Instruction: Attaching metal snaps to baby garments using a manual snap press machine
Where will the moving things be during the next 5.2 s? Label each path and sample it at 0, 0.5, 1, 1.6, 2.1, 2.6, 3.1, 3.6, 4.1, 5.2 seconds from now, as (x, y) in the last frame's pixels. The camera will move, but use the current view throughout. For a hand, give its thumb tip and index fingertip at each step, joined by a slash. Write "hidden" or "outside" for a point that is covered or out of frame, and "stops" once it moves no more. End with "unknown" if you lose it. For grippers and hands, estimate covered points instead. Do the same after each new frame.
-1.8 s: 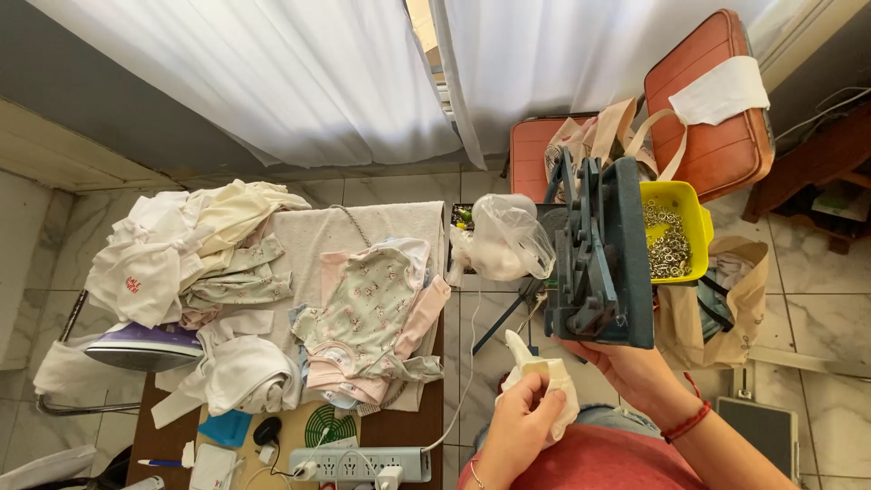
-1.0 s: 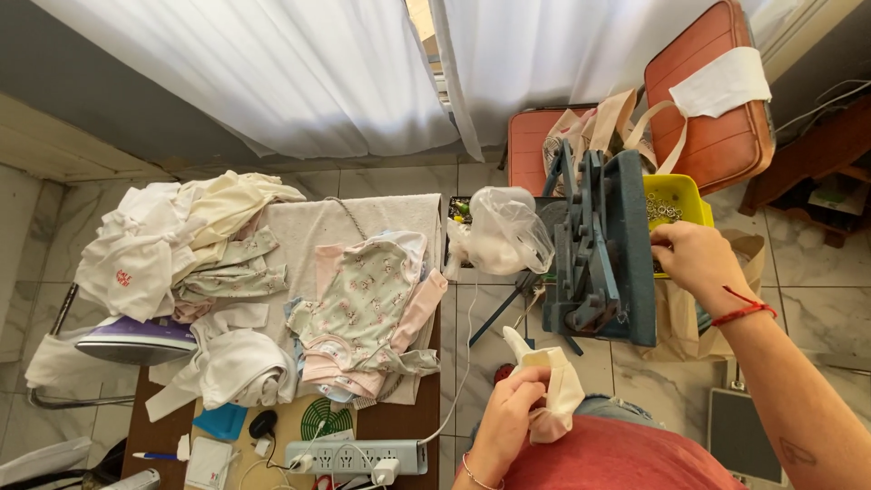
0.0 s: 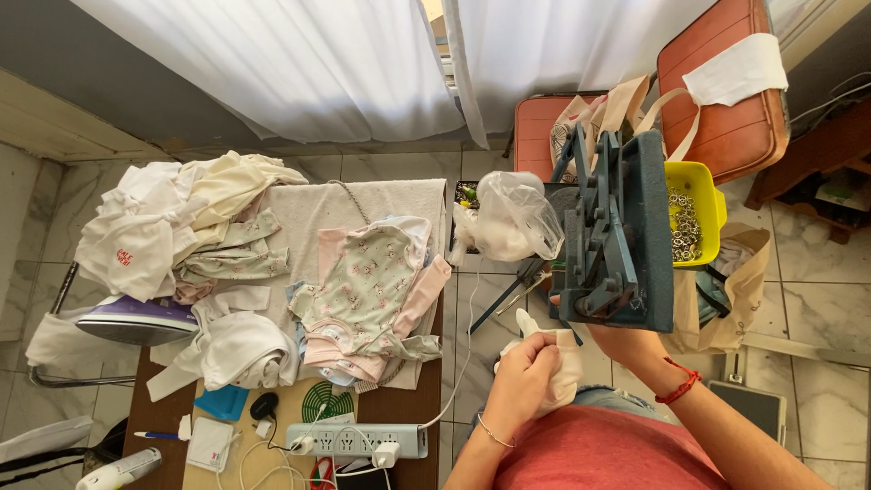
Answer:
cream baby garment: (555, 367) (556, 366) (556, 362) (557, 350) (543, 336) (541, 337) (536, 344) (571, 344) (584, 367) (577, 381)
left hand: (551, 352)/(569, 346) (553, 346)/(565, 353) (564, 351)/(568, 361) (559, 314)/(561, 320) (553, 309)/(546, 333) (551, 310)/(550, 328) (561, 330)/(559, 334) (574, 353)/(550, 352) (586, 373)/(585, 361) (571, 369)/(578, 365)
right hand: (574, 308)/(553, 296) (577, 308)/(553, 296) (597, 331)/(591, 329) (583, 318)/(578, 316) (600, 322)/(577, 305) (619, 327)/(593, 306) (578, 331)/(594, 355) (574, 386)/(571, 387) (636, 198)/(645, 205) (578, 316)/(576, 303)

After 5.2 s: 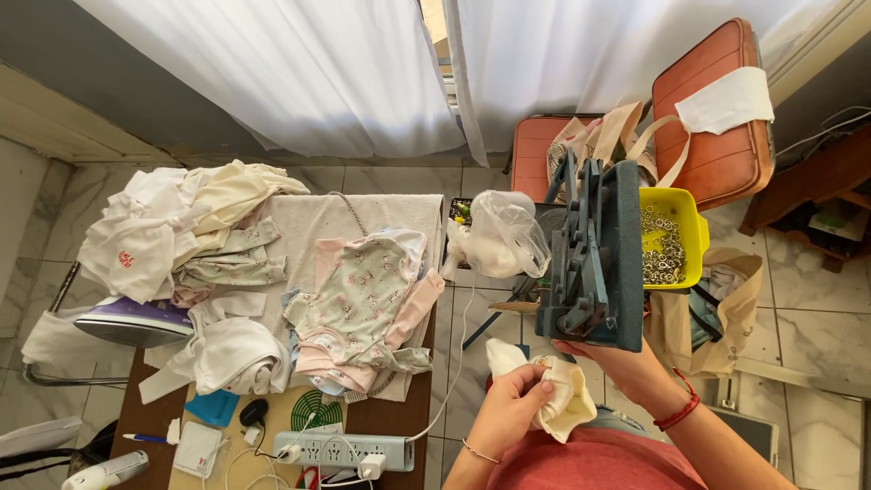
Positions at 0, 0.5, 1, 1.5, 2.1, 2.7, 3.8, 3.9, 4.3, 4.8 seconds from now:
cream baby garment: (558, 395) (569, 402) (569, 414) (562, 409) (559, 392) (557, 385) (548, 357) (545, 356) stops
left hand: (553, 382)/(560, 379) (555, 386)/(564, 384) (569, 399)/(563, 407) (550, 382)/(549, 386) (544, 362)/(547, 367) (542, 361)/(551, 362) (539, 325)/(536, 325) (536, 325)/(533, 327) (536, 330)/(537, 338) (534, 326)/(532, 337)
right hand: (560, 331)/(560, 318) (569, 341)/(565, 323) (643, 267)/(641, 268) (643, 264)/(643, 266) (617, 320)/(621, 337) (564, 335)/(567, 333) (570, 314)/(573, 315) (580, 325)/(574, 322) (577, 323)/(576, 310) (568, 337)/(575, 325)

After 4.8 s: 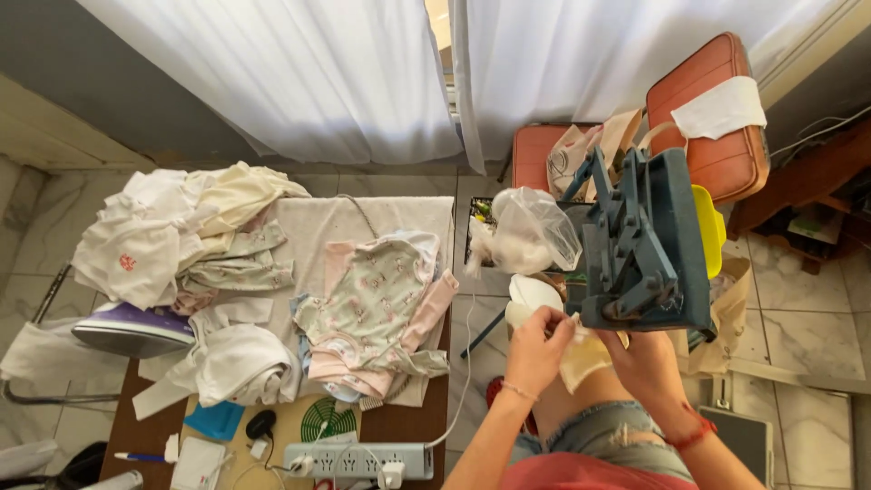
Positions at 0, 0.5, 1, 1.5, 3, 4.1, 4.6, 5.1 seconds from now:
cream baby garment: (574, 347) (593, 415) (612, 396) (610, 389) (639, 405) (667, 373) (657, 360) (655, 376)
left hand: (571, 318)/(568, 330) (573, 367)/(564, 372) (615, 399)/(609, 398) (648, 415)/(651, 405) (666, 445)/(651, 406) (648, 403)/(653, 407) (661, 370)/(646, 367) (681, 420)/(662, 396)
right hand: (599, 330)/(604, 319) (612, 424)/(616, 403) (660, 420)/(636, 423) (660, 412)/(632, 400) (689, 429)/(678, 395) (702, 406)/(681, 351) (663, 403)/(658, 395) (670, 410)/(676, 406)

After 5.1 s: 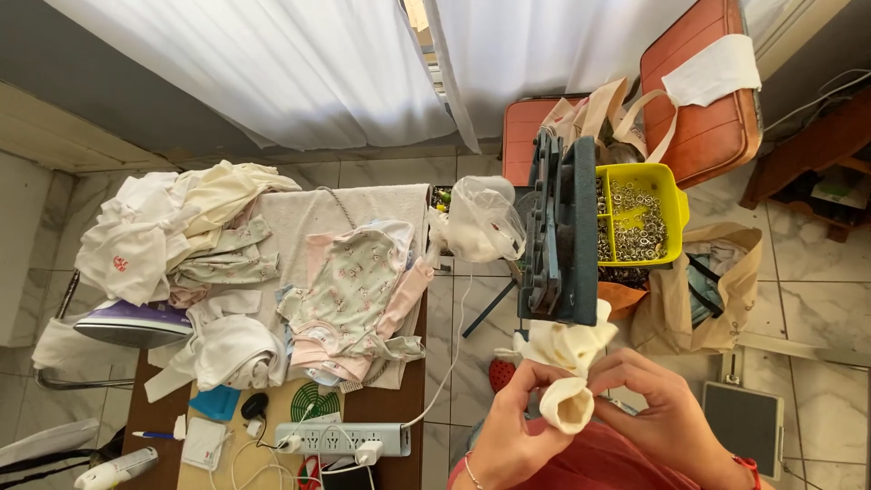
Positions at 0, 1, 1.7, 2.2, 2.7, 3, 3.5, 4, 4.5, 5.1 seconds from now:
cream baby garment: (568, 370) (555, 375) (539, 395) (539, 388) (535, 390) (550, 392) (567, 389) (560, 356) (532, 361) (541, 373)
left hand: (583, 415)/(572, 391) (481, 374)/(488, 375) (496, 407)/(502, 418) (541, 420)/(538, 404) (538, 424)/(534, 422) (539, 432)/(548, 424) (558, 418)/(521, 402) (564, 372)/(555, 370) (559, 389)/(561, 375) (556, 383)/(559, 382)
right hand: (581, 403)/(585, 400) (573, 421)/(580, 423) (574, 427)/(574, 436) (566, 423)/(557, 406) (558, 420)/(556, 417) (574, 410)/(580, 423) (590, 382)/(595, 400) (600, 296)/(595, 296) (605, 240)/(603, 244) (600, 246)/(598, 244)

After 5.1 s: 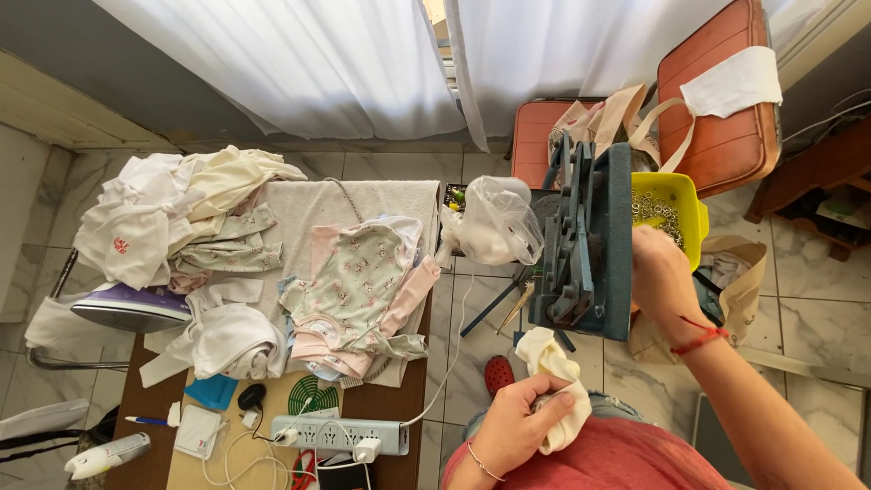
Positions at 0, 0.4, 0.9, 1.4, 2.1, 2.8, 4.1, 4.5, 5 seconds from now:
cream baby garment: (555, 384) (542, 378) (550, 383) (548, 379) (547, 385) (534, 382) (539, 332) (528, 313) (533, 328)
left hand: (571, 396)/(574, 394) (566, 394)/(567, 389) (565, 397)/(566, 393) (569, 400)/(569, 394) (568, 401)/(568, 394) (563, 404)/(561, 388) (532, 316)/(528, 319) (533, 303)/(529, 306) (530, 308)/(526, 320)
right hand: (618, 257)/(616, 254) (566, 305)/(565, 293) (571, 306)/(581, 319) (637, 230)/(635, 230) (650, 230)/(648, 234) (564, 317)/(535, 301) (589, 326)/(583, 317) (579, 301)/(575, 293) (572, 305)/(565, 294)

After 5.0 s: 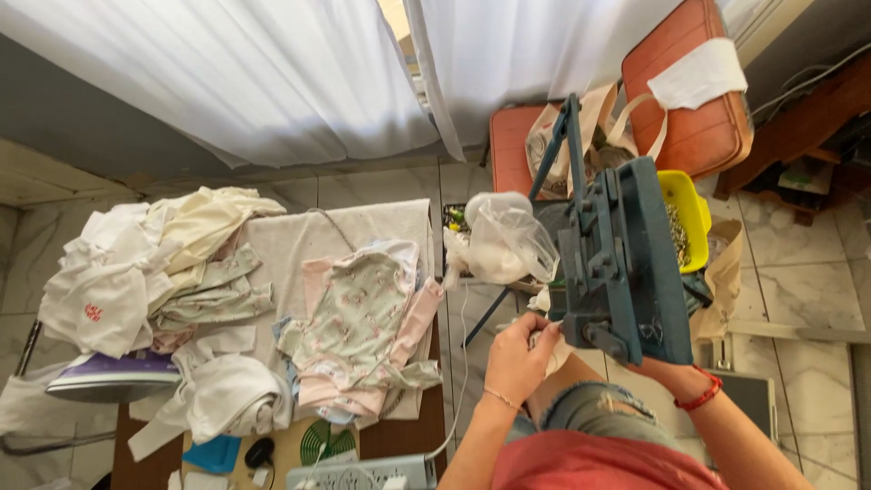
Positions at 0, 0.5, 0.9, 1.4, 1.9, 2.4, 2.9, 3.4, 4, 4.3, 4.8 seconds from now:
cream baby garment: (553, 343) (548, 339) (573, 383) (577, 392) (557, 383) (574, 382) (570, 380) (583, 388) (573, 387) stops
left hand: (554, 327)/(551, 339) (554, 339)/(554, 348) (590, 378)/(583, 393) (577, 401)/(587, 417) (585, 401)/(587, 407) (587, 394)/(589, 397) (593, 394)/(593, 398) (600, 401)/(599, 405) (614, 432)/(606, 416) stops
right hand: (583, 312)/(574, 301) (589, 339)/(576, 324) (630, 271)/(639, 275) (628, 263)/(624, 260) (579, 333)/(565, 312) (606, 333)/(606, 323) (643, 235)/(646, 236) (647, 232)/(648, 235) (644, 235)/(647, 234) (653, 236)/(638, 232) (606, 309)/(606, 318)

